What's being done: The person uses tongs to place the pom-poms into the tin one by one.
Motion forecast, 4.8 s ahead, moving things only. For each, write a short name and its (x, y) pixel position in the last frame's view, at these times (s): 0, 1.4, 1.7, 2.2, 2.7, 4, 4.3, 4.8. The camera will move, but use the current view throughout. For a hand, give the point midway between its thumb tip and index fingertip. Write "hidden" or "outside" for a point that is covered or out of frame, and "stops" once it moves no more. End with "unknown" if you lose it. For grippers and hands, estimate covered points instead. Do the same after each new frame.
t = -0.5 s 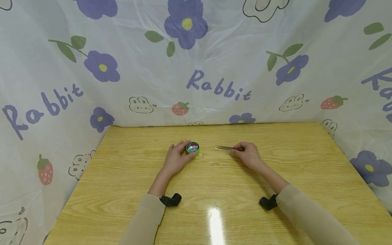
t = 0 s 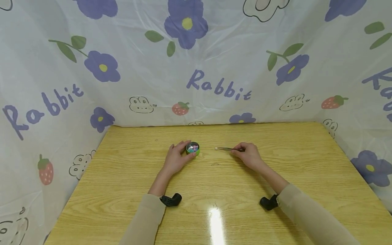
metal tweezers: (230, 149) (230, 148) (229, 144) (221, 142) (211, 144) (212, 144) (219, 145) (236, 147)
small pale pom-pom: (216, 148) (215, 145) (213, 142) (206, 140) (196, 143) hidden hidden hidden
right hand: (226, 151) (225, 149) (224, 146) (216, 145) (207, 146) (207, 146) (215, 146) (232, 148)

